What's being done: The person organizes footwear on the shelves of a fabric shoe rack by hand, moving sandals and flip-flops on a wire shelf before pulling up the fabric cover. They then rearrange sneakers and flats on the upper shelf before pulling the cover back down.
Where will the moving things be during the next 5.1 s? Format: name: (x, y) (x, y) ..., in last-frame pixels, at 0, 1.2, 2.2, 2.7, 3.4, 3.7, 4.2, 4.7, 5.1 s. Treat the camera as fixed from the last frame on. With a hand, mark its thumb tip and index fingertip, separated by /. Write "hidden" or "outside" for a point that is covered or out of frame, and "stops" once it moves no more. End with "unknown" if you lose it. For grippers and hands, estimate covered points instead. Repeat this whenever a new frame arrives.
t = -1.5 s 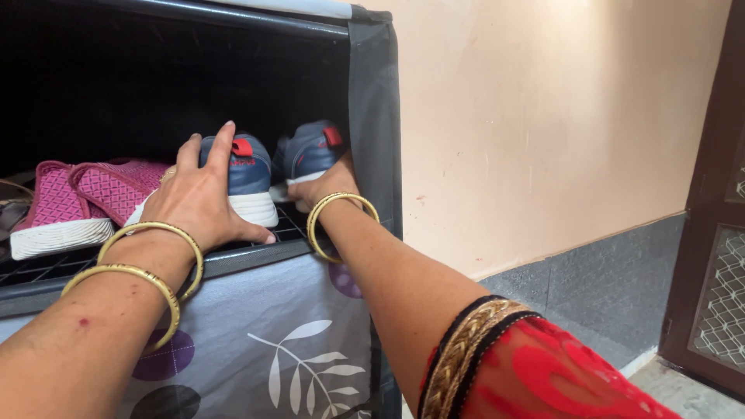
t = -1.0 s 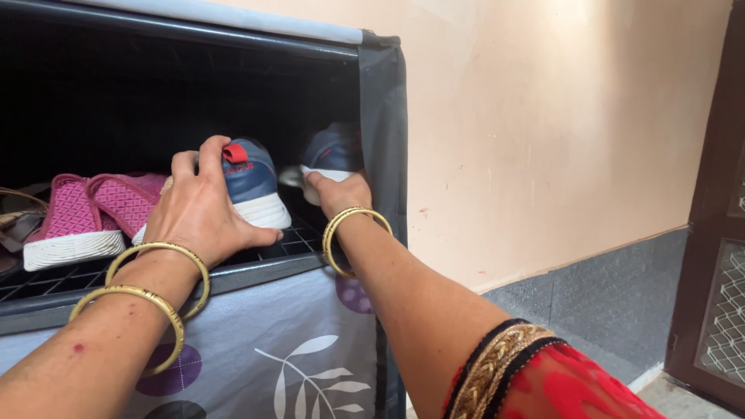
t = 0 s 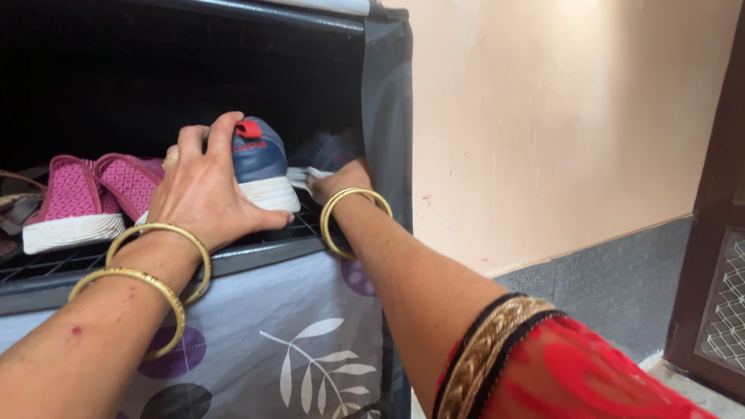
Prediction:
blue sneaker with red heel tab: (260, 165) (263, 168) (245, 173) stops
blue sneaker with red heel tab: (324, 158) (331, 131) (322, 158) (317, 174) stops
pink knit slip-on shoe: (72, 205) (72, 205) (37, 185) (19, 175) (64, 186) (43, 187) (38, 186) (25, 169) (46, 179)
pink knit slip-on shoe: (130, 185) (130, 185) (130, 185) (130, 185) (115, 197) (118, 204) (93, 186) (89, 210) (103, 206)
left hand: (282, 224)/(234, 113) (291, 222)/(224, 128) (189, 212)/(133, 137) (168, 239)/(66, 158) (111, 219)/(51, 167) (110, 230)/(72, 147) (110, 222)/(56, 165) (103, 206)/(16, 132) (118, 186)/(46, 148)
right hand: (307, 181)/(348, 174) (310, 151)/(361, 133) (275, 160)/(303, 69) (164, 185)/(140, 120) (157, 246)/(136, 150) (162, 253)/(132, 143) (136, 230)/(124, 134) (125, 260)/(97, 169) (117, 253)/(110, 162)

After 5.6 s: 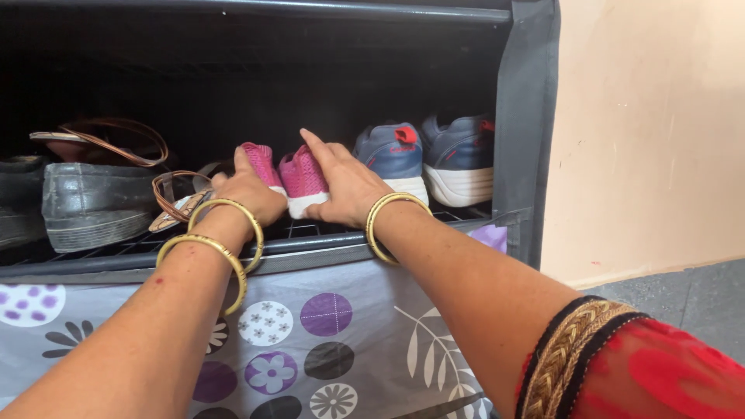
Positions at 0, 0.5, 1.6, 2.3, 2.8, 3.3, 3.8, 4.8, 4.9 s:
pink knit slip-on shoe: (262, 169) (266, 168) (221, 96) (274, 164) (264, 179) (263, 178) (256, 177) (236, 174) (238, 175)
pink knit slip-on shoe: (303, 180) (305, 181) (298, 182) (308, 183) (310, 187) (308, 185) (309, 179) (331, 191) (331, 191)
brown strappy sandal: (179, 201) (179, 201) (179, 201) (179, 201) (179, 201) (179, 201) (208, 195) (200, 209) (202, 209)
left hand: (285, 206)/(231, 149) (294, 218)/(231, 145) (260, 129)/(221, 88) (296, 202)/(279, 168) (308, 217)/(230, 181) (298, 220)/(241, 185) (209, 210)/(174, 178) (199, 218)/(177, 227) (203, 209)/(178, 225)
right hand: (305, 218)/(305, 127) (311, 222)/(304, 134) (309, 220)/(301, 134) (313, 221)/(311, 145) (313, 219)/(302, 150) (315, 223)/(299, 166) (312, 190)/(304, 153) (241, 240)/(234, 212) (244, 239)/(235, 211)

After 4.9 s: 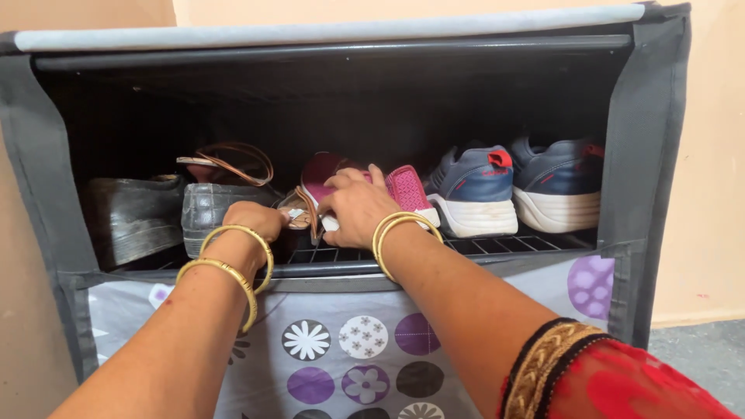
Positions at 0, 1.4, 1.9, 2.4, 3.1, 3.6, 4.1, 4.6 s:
pink knit slip-on shoe: (325, 182) (327, 192) (329, 195) (330, 195) (334, 201) (337, 202) (338, 171) (364, 165)
brown strappy sandal: (297, 214) (300, 210) (304, 206) (304, 206) (287, 208) (281, 206) (281, 204) (282, 196)
left hand: (291, 212)/(269, 226) (314, 222)/(283, 202) (314, 200)/(287, 199) (305, 199)/(292, 209) (267, 187)/(249, 200) (304, 211)/(275, 206) (309, 215)/(258, 204) (307, 208)/(255, 194)
right hand: (329, 243)/(322, 216) (335, 235)/(335, 203) (336, 230)/(339, 199) (337, 234)/(334, 202) (359, 234)/(345, 185) (364, 232)/(358, 194) (350, 202)/(319, 166) (339, 217)/(323, 197)

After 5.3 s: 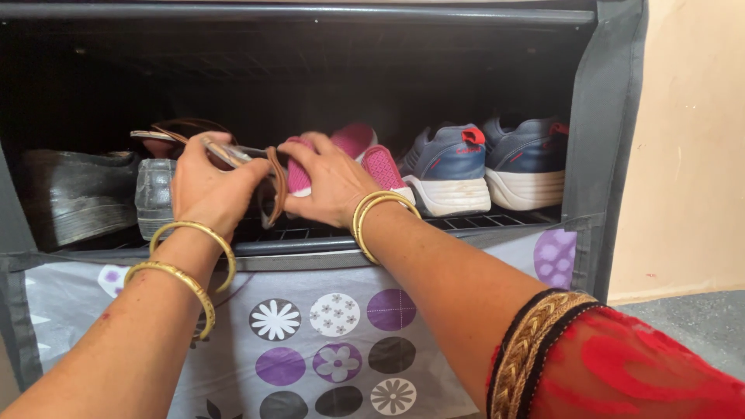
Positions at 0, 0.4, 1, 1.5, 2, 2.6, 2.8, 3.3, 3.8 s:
pink knit slip-on shoe: (320, 157) (317, 172) (317, 173) (317, 172) (310, 182) (306, 180) (322, 169) (316, 166) (319, 148)
brown strappy sandal: (247, 169) (260, 174) (282, 180) (280, 183) (280, 193) (280, 192) (281, 202) (277, 202) (288, 209)
brown strappy sandal: (177, 136) (177, 136) (177, 136) (177, 136) (177, 136) (177, 136) (177, 136) (177, 136) (220, 134)
left hand: (263, 163)/(221, 144) (280, 187)/(258, 146) (287, 189)/(277, 175) (289, 217)/(262, 165) (272, 211)/(268, 196) (278, 187)/(250, 189) (292, 201)/(261, 206) (285, 209)/(271, 206) (192, 142)/(190, 107)
right hand: (280, 205)/(283, 145) (296, 235)/(311, 147) (298, 225)/(312, 146) (298, 216)/(312, 139) (299, 192)/(312, 153) (296, 189)/(320, 179) (304, 210)/(319, 206) (305, 197)/(319, 196) (291, 178)/(306, 191)

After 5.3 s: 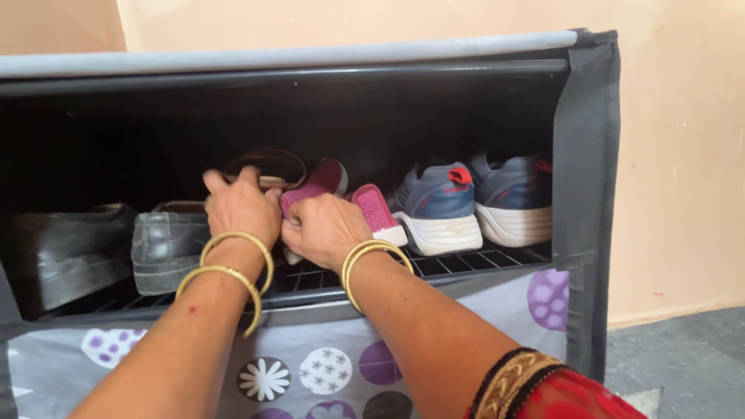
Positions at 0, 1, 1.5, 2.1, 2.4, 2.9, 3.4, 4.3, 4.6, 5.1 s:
pink knit slip-on shoe: (311, 192) (314, 206) (318, 220) (324, 221) (330, 223) (338, 214) (333, 212) (306, 216) stops
brown strappy sandal: (265, 175) (275, 198) (268, 210) (271, 208) (286, 213) (287, 209) (286, 216) (261, 200) stops
black leather shoe: (170, 246) (170, 246) (170, 246) (170, 246) (170, 246) (170, 246) (170, 246) (233, 241) (228, 248) (220, 246)
left hand: (276, 191)/(254, 178) (271, 212)/(278, 204) (283, 222)/(253, 205) (285, 233)/(275, 211) (299, 231)/(284, 205) (283, 220)/(284, 211) (296, 239)/(289, 220) (246, 263)/(182, 209) (244, 257)/(168, 204) (236, 251)/(188, 217)
right hand: (284, 221)/(298, 230) (295, 252)/(301, 199) (296, 251)/(313, 184) (299, 257)/(310, 187) (305, 249)/(302, 194) (309, 255)/(320, 229) (308, 260)/(318, 233) (274, 217)/(280, 196) (252, 271)/(220, 217) (241, 286)/(228, 223)

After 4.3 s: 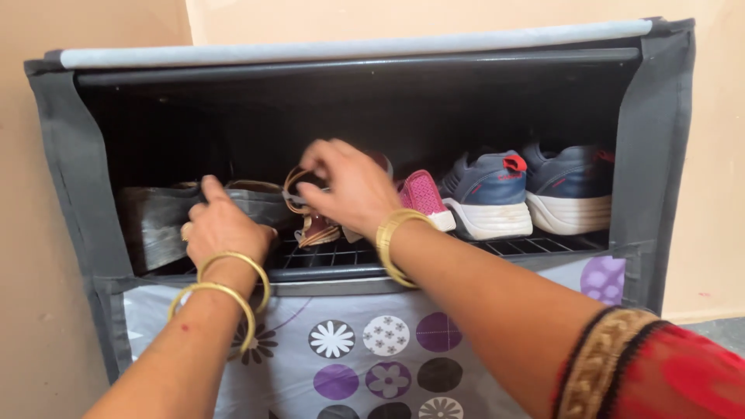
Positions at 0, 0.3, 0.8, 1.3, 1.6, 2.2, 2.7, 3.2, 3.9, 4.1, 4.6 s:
black leather shoe: (258, 207) (254, 209) (251, 205) (252, 210) (247, 208) (217, 205) (209, 208) (199, 194) (207, 174) (213, 187) (213, 190)
black leather shoe: (160, 225) (160, 225) (160, 225) (160, 225) (160, 225) (129, 182) (128, 187) (115, 175) (128, 171) (135, 177) (147, 191)
left hand: (276, 236)/(212, 178) (273, 229)/(199, 172) (265, 223)/(218, 186) (250, 218)/(223, 182) (235, 197)/(198, 149) (183, 229)/(128, 159) (164, 236)/(110, 144) (156, 217)/(120, 156) (171, 223)/(124, 153) (179, 220)/(137, 157) (164, 187)/(101, 150)
right hand: (304, 188)/(311, 166) (281, 244)/(250, 187) (270, 259)/(258, 194) (269, 264)/(262, 198) (264, 256)/(248, 191) (251, 247)/(238, 167) (246, 260)/(236, 173) (204, 243)/(241, 150) (192, 224)/(238, 145) (201, 241)/(238, 169) (186, 204)/(245, 154)

